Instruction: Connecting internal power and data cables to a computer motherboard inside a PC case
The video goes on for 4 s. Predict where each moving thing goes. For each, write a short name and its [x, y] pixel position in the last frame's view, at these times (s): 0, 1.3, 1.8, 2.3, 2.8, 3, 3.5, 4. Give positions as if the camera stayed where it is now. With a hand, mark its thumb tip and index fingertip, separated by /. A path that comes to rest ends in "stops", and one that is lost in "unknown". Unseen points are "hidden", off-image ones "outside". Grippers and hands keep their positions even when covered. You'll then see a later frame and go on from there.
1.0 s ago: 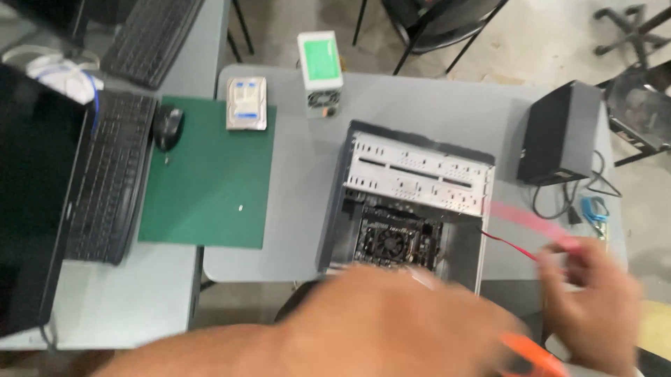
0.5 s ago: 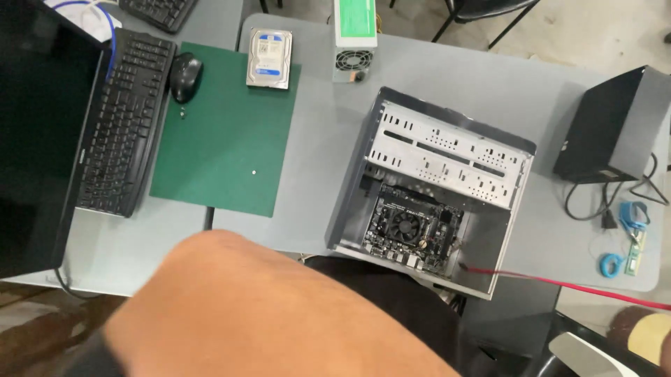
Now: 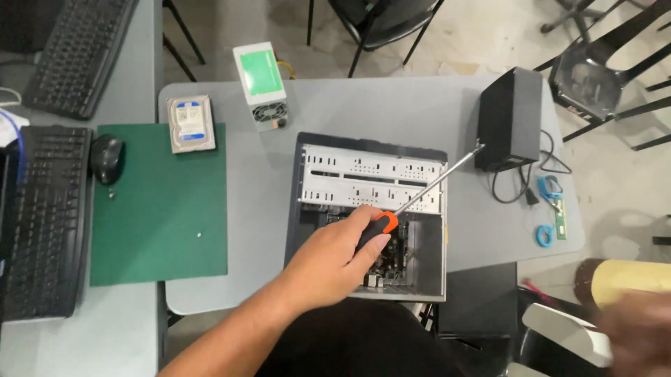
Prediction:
red SATA cable: [537, 290] [445, 277] [473, 284] [462, 305] [530, 311] [514, 315] [443, 293] [424, 298]
orange and black screwdriver: [404, 208] [444, 228] [479, 244] [487, 295] [433, 262] [440, 261] hidden hidden
left hand: [387, 241]/[386, 226] [426, 251]/[427, 242] [460, 251]/[452, 259] [474, 291]/[430, 303] [424, 267]/[397, 289] [425, 263]/[403, 290] [432, 302]/[397, 306] [414, 309]/[385, 307]
right hand: [562, 318]/[558, 313] [461, 292]/[440, 292] [476, 295]/[456, 312] [468, 313]/[467, 330] [429, 313]/[446, 321] [424, 299]/[435, 315] [455, 289]/[457, 300] [435, 295]/[444, 306]

